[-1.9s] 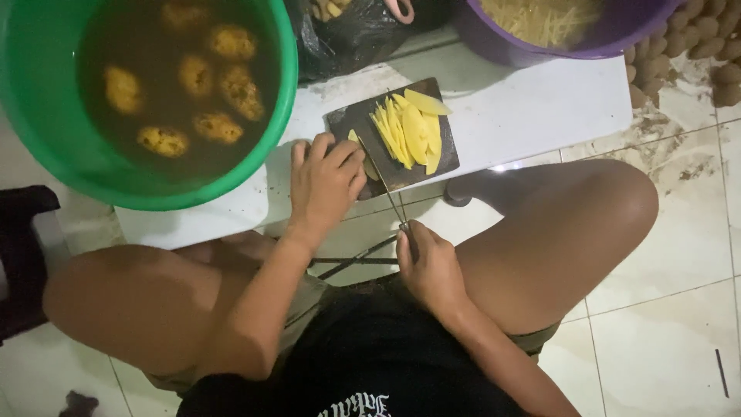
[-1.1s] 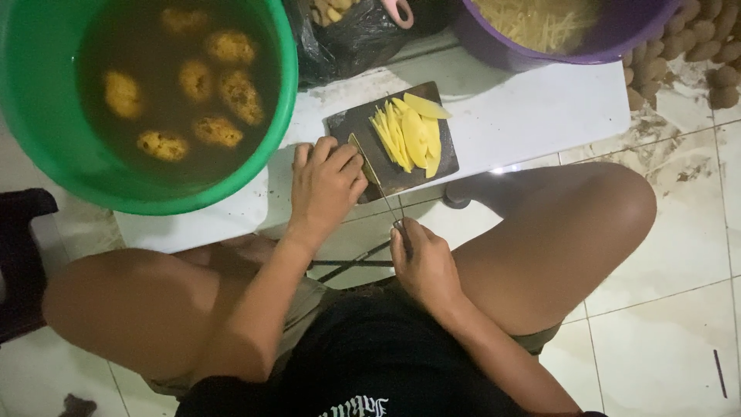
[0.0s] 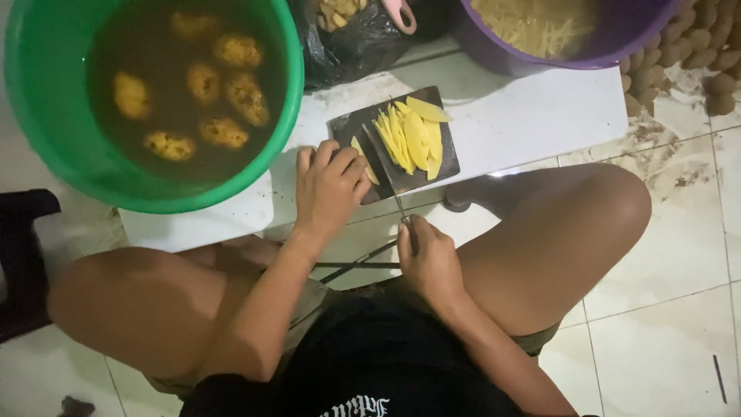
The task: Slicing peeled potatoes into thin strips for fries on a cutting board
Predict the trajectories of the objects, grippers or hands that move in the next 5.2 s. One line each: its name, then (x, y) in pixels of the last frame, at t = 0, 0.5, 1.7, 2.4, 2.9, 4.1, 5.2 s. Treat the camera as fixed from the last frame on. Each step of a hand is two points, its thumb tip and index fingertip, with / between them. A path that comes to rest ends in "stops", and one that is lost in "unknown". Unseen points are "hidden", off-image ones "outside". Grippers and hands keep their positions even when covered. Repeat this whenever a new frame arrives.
right hand: (403, 227)/(408, 220) (399, 236)/(402, 229) (407, 237)/(410, 231) (394, 236)/(398, 230) stops

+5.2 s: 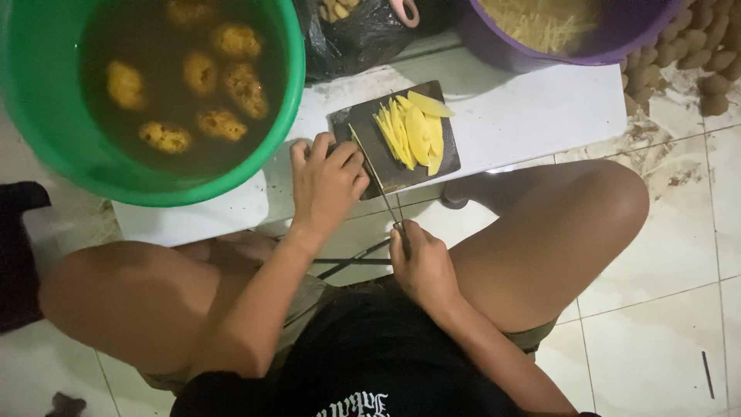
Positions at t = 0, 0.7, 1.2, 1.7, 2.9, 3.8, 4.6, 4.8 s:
kitchen knife: (383, 193) (387, 193) (388, 193) (383, 194) (401, 191) (387, 194) stops
right hand: (397, 234)/(399, 228) (401, 236)/(404, 231) (401, 234)/(402, 229) (395, 236)/(399, 230) (411, 234)/(415, 233) (401, 236)/(405, 229) (399, 232)/(406, 232) (404, 239)/(408, 238)

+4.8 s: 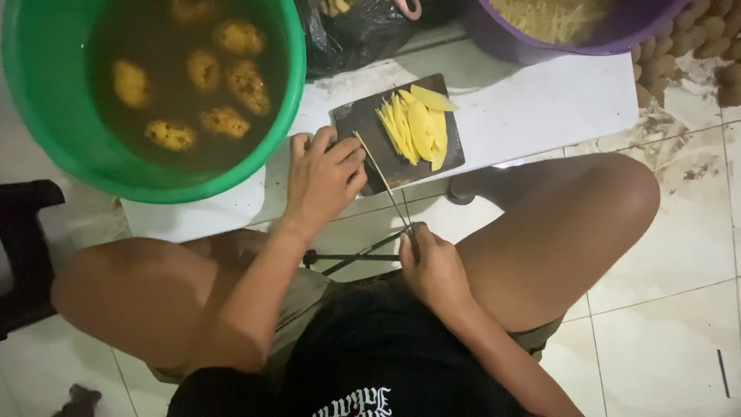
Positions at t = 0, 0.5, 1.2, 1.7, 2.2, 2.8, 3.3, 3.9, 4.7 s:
kitchen knife: (393, 196) (385, 188) (400, 186) (388, 191) (387, 189) (397, 202) (400, 194) (408, 189) (408, 201)
potato slice cut into thin strips: (366, 152) (362, 149) (365, 151) (364, 150) (364, 150) (370, 157) (377, 156) (378, 149) (380, 140)
left hand: (361, 159)/(364, 154) (358, 161)/(363, 157) (359, 161)/(364, 157) (359, 160)/(361, 156) (360, 158)/(362, 156) (359, 159)/(362, 154) (359, 159)/(361, 154) (387, 185)/(381, 157) (398, 165)/(384, 150)
right hand: (406, 238)/(410, 237) (398, 230)/(401, 229) (414, 228)/(417, 223) (403, 232)/(406, 230) (399, 234)/(405, 231) (411, 243)/(416, 236) (411, 235)/(421, 221) (421, 235)/(428, 209) (423, 244)/(427, 221)

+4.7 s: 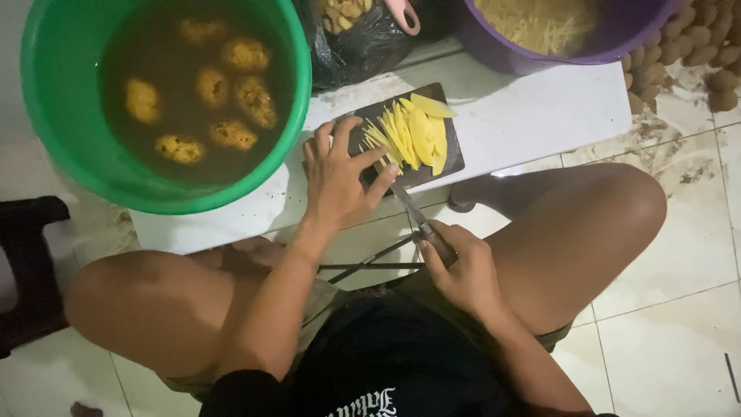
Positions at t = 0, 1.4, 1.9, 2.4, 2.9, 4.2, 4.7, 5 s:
kitchen knife: (410, 205) (413, 195) (402, 209) (421, 193) (478, 154) (415, 185) (415, 189) (423, 189)
potato slice cut into thin strips: (381, 146) (382, 141) (383, 145) (389, 144) hidden (393, 136) (393, 136) (401, 133)
oval potato slice: (432, 107) (432, 107) (432, 107) (432, 107) (439, 106) (364, 136) (364, 144) (365, 146)
left hand: (400, 170)/(385, 156) (396, 173)/(391, 146) (376, 158)/(376, 145) (386, 164)/(382, 156) (423, 111)/(438, 95) (361, 139)/(356, 112) (360, 145)/(355, 118) (358, 146)/(357, 123)
right hand: (426, 247)/(429, 224) (428, 238)/(431, 215) (420, 237)/(419, 219) (438, 231)/(434, 214) (481, 218)/(479, 193) (430, 221)/(430, 208) (427, 222)/(432, 206) (433, 220)/(437, 203)

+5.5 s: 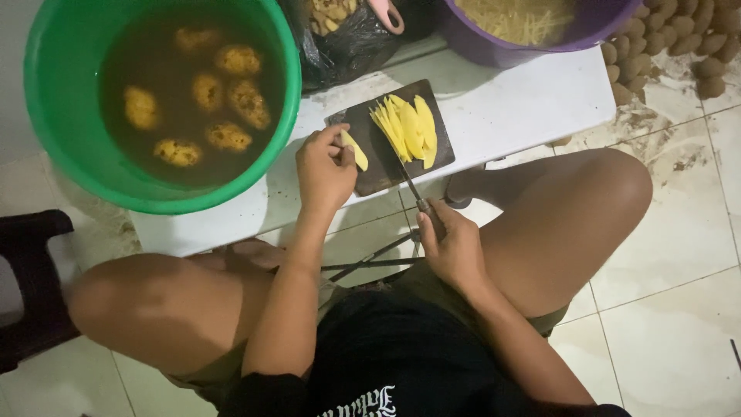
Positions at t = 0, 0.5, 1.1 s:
left hand: (347, 150)/(346, 130) (343, 141)/(333, 127) (367, 164)/(362, 158)
right hand: (422, 216)/(426, 200) (422, 220)/(421, 206) (416, 222)/(414, 212)

